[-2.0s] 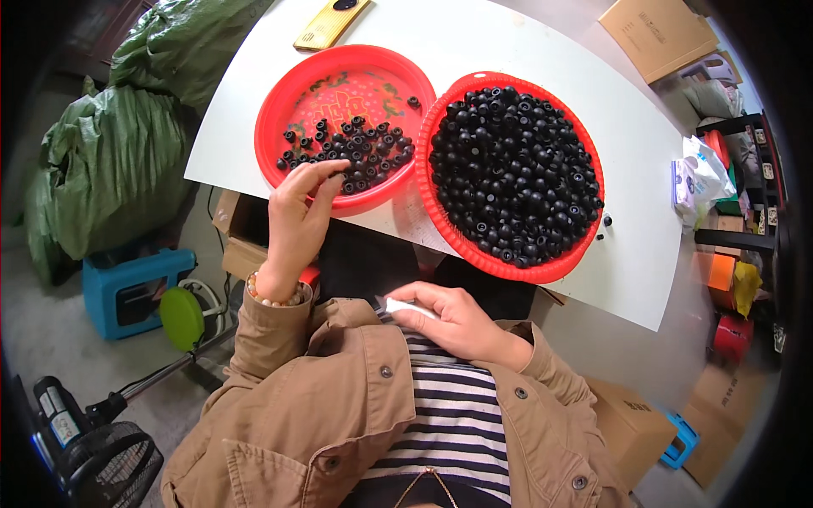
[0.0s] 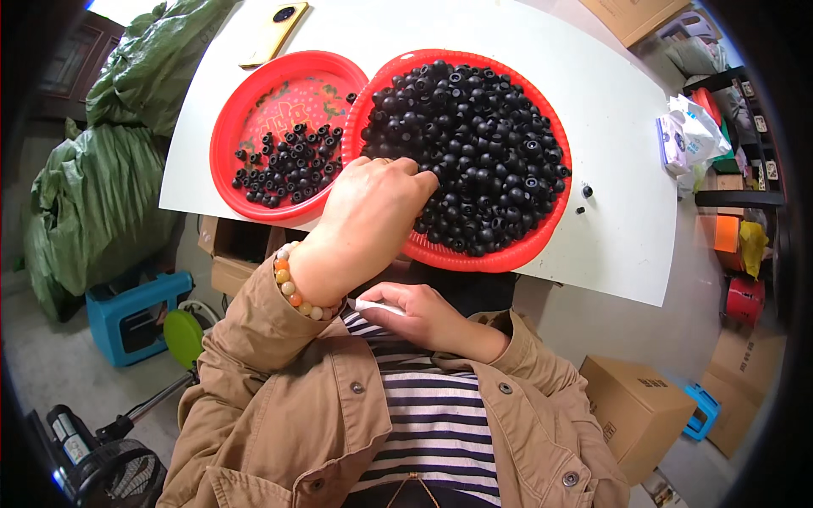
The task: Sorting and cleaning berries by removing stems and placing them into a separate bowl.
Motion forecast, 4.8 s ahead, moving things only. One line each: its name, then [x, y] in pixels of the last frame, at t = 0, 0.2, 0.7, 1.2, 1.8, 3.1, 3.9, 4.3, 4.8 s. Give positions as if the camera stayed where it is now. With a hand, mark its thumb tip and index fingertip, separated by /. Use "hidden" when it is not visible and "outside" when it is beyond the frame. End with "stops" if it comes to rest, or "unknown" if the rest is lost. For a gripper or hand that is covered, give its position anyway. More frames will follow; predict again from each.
small white-handled knife: [373, 306] [374, 305] [393, 293] [391, 281] [392, 279] [400, 260] [396, 277] [383, 291] [377, 300]
black berry-like bead: hidden hidden [329, 231] [365, 252] [369, 253] [372, 254] [297, 187] [249, 167] hidden
left hand: [411, 207]/[413, 196] [416, 201]/[420, 190] [320, 233]/[330, 213] [351, 256]/[366, 239] [359, 258]/[371, 240] [363, 257]/[372, 247] [293, 197]/[292, 186] [250, 173]/[243, 165] [298, 165]/[292, 150]
right hand: [367, 312]/[363, 304] [367, 311]/[364, 302] [385, 308]/[381, 274] [387, 300]/[384, 253] [390, 296]/[383, 256] [402, 276]/[390, 256] [379, 291]/[377, 293] [366, 306]/[365, 305] [361, 313]/[360, 311]

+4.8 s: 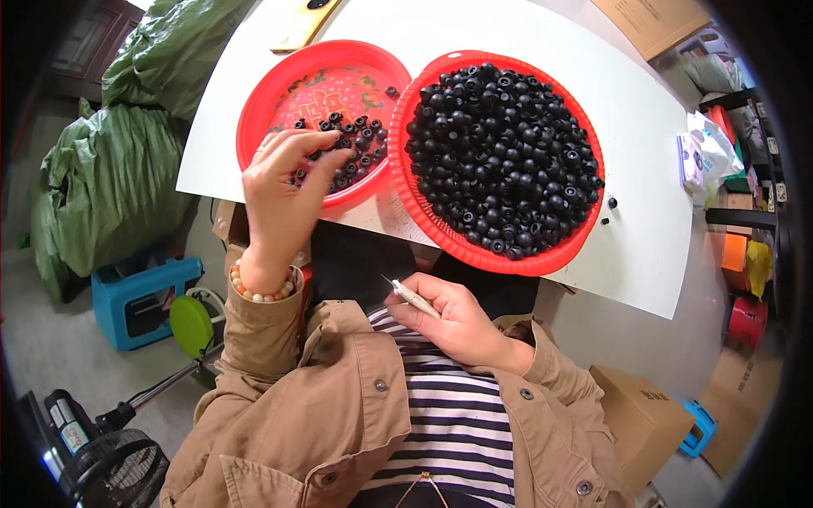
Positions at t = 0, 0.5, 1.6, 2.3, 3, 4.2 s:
small white-handled knife: [412, 297] [417, 298] [421, 299] [435, 279] [438, 269] [437, 271]
black berry-like bead: hidden hidden [382, 211] [411, 256] [416, 258] [409, 256]
left hand: [340, 154]/[335, 138] [437, 165]/[453, 152] [391, 222]/[397, 195] [403, 264]/[407, 244] [413, 266]/[409, 251] [395, 257]/[411, 246]
right hand: [395, 309]/[392, 308] [401, 311]/[397, 309] [403, 310]/[397, 294] [437, 295]/[428, 253] [442, 288]/[429, 254] [447, 288]/[430, 249]

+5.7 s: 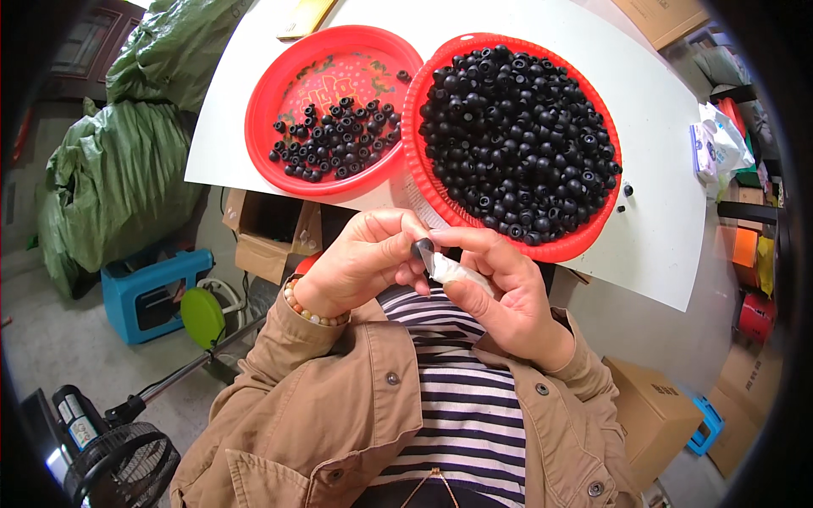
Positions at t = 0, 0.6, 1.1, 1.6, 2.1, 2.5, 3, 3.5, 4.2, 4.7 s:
small white-handled knife: [452, 271] [453, 275] [454, 267] [479, 258] [423, 293] [425, 291] [428, 289] [439, 288] [439, 265] [429, 261]
black berry-like bead: [423, 248] [423, 248] [422, 255] [430, 281] [331, 135] [287, 74] stops
black berry-like bead: hidden hidden hidden hidden hidden hidden hidden [433, 147] [415, 230] [407, 237]
left hand: [407, 229]/[423, 245] [403, 223]/[426, 240] [413, 224]/[427, 246] [419, 249]/[429, 273] [269, 112]/[274, 108] [370, 108]/[372, 87] [452, 117]/[451, 98] [433, 165]/[434, 136] [400, 233]/[413, 218] [397, 240]/[410, 226]
right hand: [453, 285]/[441, 241] [451, 292]/[440, 244] [456, 284]/[443, 244] [447, 275]/[452, 271] [412, 309]/[412, 297] [416, 305]/[414, 292] [419, 304]/[417, 290] [424, 303]/[423, 284] [440, 281]/[437, 239] [434, 280]/[427, 240]

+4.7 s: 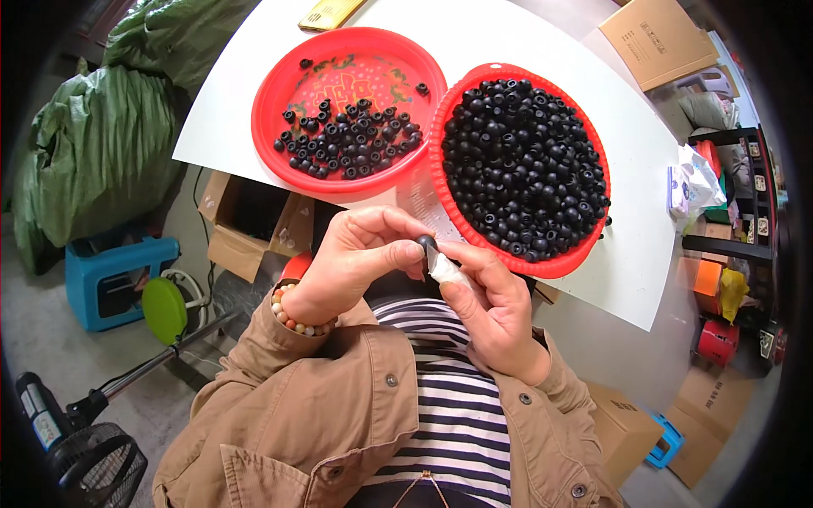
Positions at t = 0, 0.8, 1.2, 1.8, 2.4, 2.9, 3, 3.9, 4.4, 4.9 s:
small white-handled knife: [446, 269] [442, 271] [440, 261] [463, 255] [458, 248] [441, 274] [442, 274] [436, 264] [447, 248] [410, 294]
black berry-like bead: [426, 244] [419, 246] [420, 239] [421, 253] [418, 253] [409, 242] [409, 243] [408, 248] [406, 267] [297, 109]
left hand: [416, 246]/[428, 234] [414, 249]/[422, 239] [416, 249]/[421, 236] [407, 237]/[423, 249] [409, 239]/[428, 253] [397, 234]/[417, 246] [397, 232]/[418, 246] [396, 227]/[412, 253] [396, 248]/[408, 273] [290, 111]/[290, 102]
right hand: [449, 287]/[446, 249] [447, 288]/[440, 252] [446, 278]/[435, 249] [442, 273]/[438, 241] [435, 253]/[431, 256] [435, 282]/[428, 243] [435, 286]/[430, 244] [434, 276]/[423, 241] [425, 258]/[424, 228] [397, 310]/[397, 291]

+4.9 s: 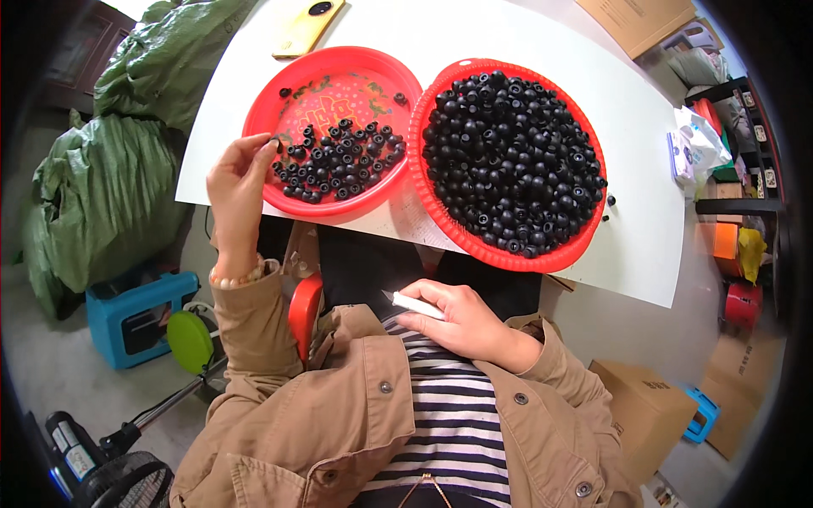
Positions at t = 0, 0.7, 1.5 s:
small white-handled knife: [414, 305] [425, 305] [433, 304]
black berry-like bead: [277, 144] [273, 119] [273, 119]
left hand: [272, 145]/[271, 136] [407, 151]/[404, 131] [431, 149]/[429, 147]
right hand: [403, 322]/[402, 303] [416, 321]/[416, 304] [424, 318]/[419, 299]

